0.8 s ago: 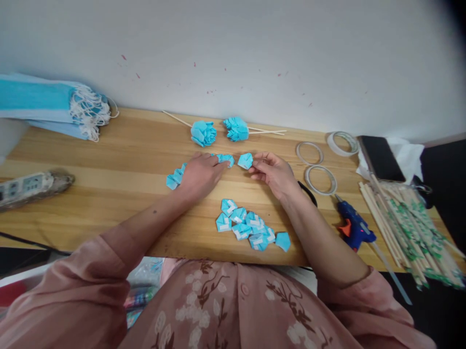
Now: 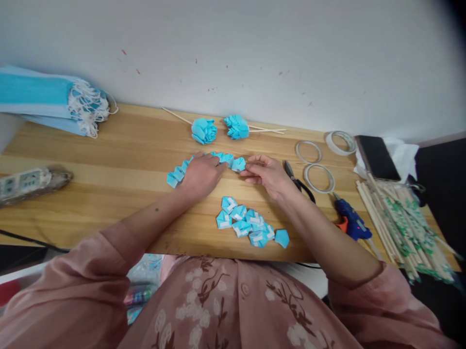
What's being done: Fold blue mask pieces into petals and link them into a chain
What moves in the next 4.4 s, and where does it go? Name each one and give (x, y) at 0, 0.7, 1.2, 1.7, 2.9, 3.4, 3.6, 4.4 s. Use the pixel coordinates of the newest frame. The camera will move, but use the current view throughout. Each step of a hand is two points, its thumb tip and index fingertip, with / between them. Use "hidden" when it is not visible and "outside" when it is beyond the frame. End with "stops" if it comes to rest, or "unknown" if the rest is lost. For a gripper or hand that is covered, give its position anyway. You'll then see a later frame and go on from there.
chain of linked blue petals: (204, 156) (204, 156) (204, 156) (204, 156) (207, 156) (218, 161) (219, 159) (212, 163)
left hand: (223, 167)/(221, 168) (221, 168)/(222, 167) (221, 168)/(222, 168) (223, 167)/(223, 168) (222, 167)/(222, 168) (221, 169)/(217, 173) (223, 170)/(223, 171) (212, 157)/(212, 160)
right hand: (246, 166)/(249, 161) (242, 165)/(243, 161) (242, 165)/(241, 156) (242, 167)/(240, 160) (246, 162)/(230, 160) (243, 163)/(229, 161) (243, 163)/(229, 161) (233, 171)/(230, 161)

